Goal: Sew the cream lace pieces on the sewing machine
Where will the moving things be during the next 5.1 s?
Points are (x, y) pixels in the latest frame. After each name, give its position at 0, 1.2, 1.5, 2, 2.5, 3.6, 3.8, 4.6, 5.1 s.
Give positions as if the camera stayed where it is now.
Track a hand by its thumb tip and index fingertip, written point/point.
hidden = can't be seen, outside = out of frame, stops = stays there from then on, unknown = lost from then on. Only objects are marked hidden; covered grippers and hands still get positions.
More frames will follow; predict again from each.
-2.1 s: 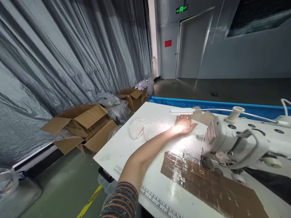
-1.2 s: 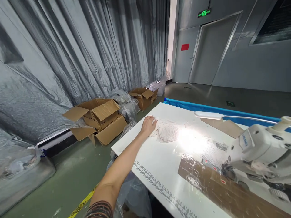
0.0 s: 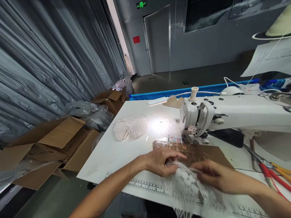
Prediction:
cream lace piece: (189, 187) (184, 156) (184, 158) (175, 156) (174, 154) (174, 155) (173, 155) (172, 155) (175, 158)
cream lace piece: (170, 129) (170, 129) (173, 130) (170, 116) stops
left hand: (176, 167)/(186, 159) (175, 144)/(176, 136) (179, 133)/(180, 132) (178, 156)/(173, 141) (174, 151)/(169, 139) (174, 153)/(169, 140) (174, 153)/(168, 140) (170, 143)/(169, 139) (180, 155)/(181, 148)
right hand: (195, 175)/(189, 175) (199, 149)/(198, 149) (199, 150)/(197, 147) (181, 148)/(177, 146) (188, 153)/(180, 146) (193, 156)/(183, 149) (193, 162)/(181, 157) stops

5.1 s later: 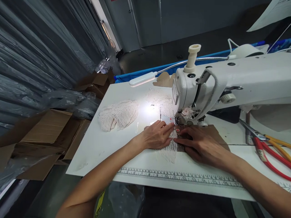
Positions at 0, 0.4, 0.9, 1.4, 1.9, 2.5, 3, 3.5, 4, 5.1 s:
cream lace piece: (167, 142) (170, 137) (170, 136) (170, 135) (169, 134) (170, 131) (169, 125) (167, 125) (169, 124) (169, 122)
left hand: (172, 140)/(174, 131) (175, 134)/(176, 125) (175, 134)/(177, 125) (175, 134)/(177, 125) (175, 133)/(176, 126) (175, 134)/(177, 127) (176, 129)/(175, 123) (166, 113)/(168, 107) (174, 138)/(172, 139) (175, 138)/(175, 138)
right hand: (185, 146)/(174, 142) (186, 142)/(175, 135) (186, 142)/(175, 133) (186, 141)/(175, 134) (186, 141)/(176, 134) (187, 138)/(176, 130) (186, 134)/(177, 128) (190, 134)/(180, 126) (188, 141)/(181, 132) (189, 141)/(179, 137)

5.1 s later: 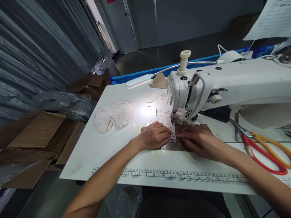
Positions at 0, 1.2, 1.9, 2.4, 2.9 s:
cream lace piece: (165, 123) (164, 120) (161, 118) (159, 116) (158, 113)
left hand: (171, 138)/(171, 138) (170, 145)/(171, 140) (171, 141)/(173, 131) (172, 139)/(171, 129) (174, 138)/(172, 123)
right hand: (184, 140)/(175, 136) (183, 133)/(173, 128) (182, 134)/(173, 127) (183, 134)/(174, 126) (189, 123)/(184, 123)

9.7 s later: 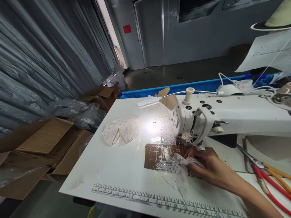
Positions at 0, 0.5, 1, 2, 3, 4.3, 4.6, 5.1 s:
cream lace piece: (177, 170) outside outside (180, 161) (168, 164) (167, 161) stops
right hand: (190, 166)/(187, 163) outside/(189, 211) outside (194, 152)/(196, 156) (185, 162)/(176, 152) (187, 163)/(176, 152) (189, 170)/(177, 164) (189, 169)/(176, 164)

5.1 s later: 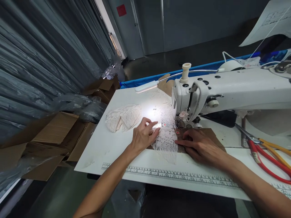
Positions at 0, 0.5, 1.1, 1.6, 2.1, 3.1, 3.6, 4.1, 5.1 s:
cream lace piece: (165, 114) (164, 112) (163, 103) stops
cream lace piece: (165, 142) (164, 142) (168, 144) (170, 138) (171, 137) (171, 137) (170, 135) (171, 133) (169, 129)
left hand: (160, 131)/(158, 125) (171, 118)/(175, 120) (173, 142)/(175, 133) (175, 135)/(176, 128) (175, 136)/(177, 126) (176, 136)/(176, 129) (176, 138)/(177, 134) (176, 138)/(177, 131) (169, 120)/(171, 118)
right hand: (186, 148)/(175, 144) (186, 148)/(175, 144) (185, 147)/(175, 143) (185, 143)/(176, 136) (186, 143)/(176, 136) (184, 142)/(177, 136) (185, 142)/(176, 135) (185, 139)/(177, 132) (190, 138)/(181, 130)

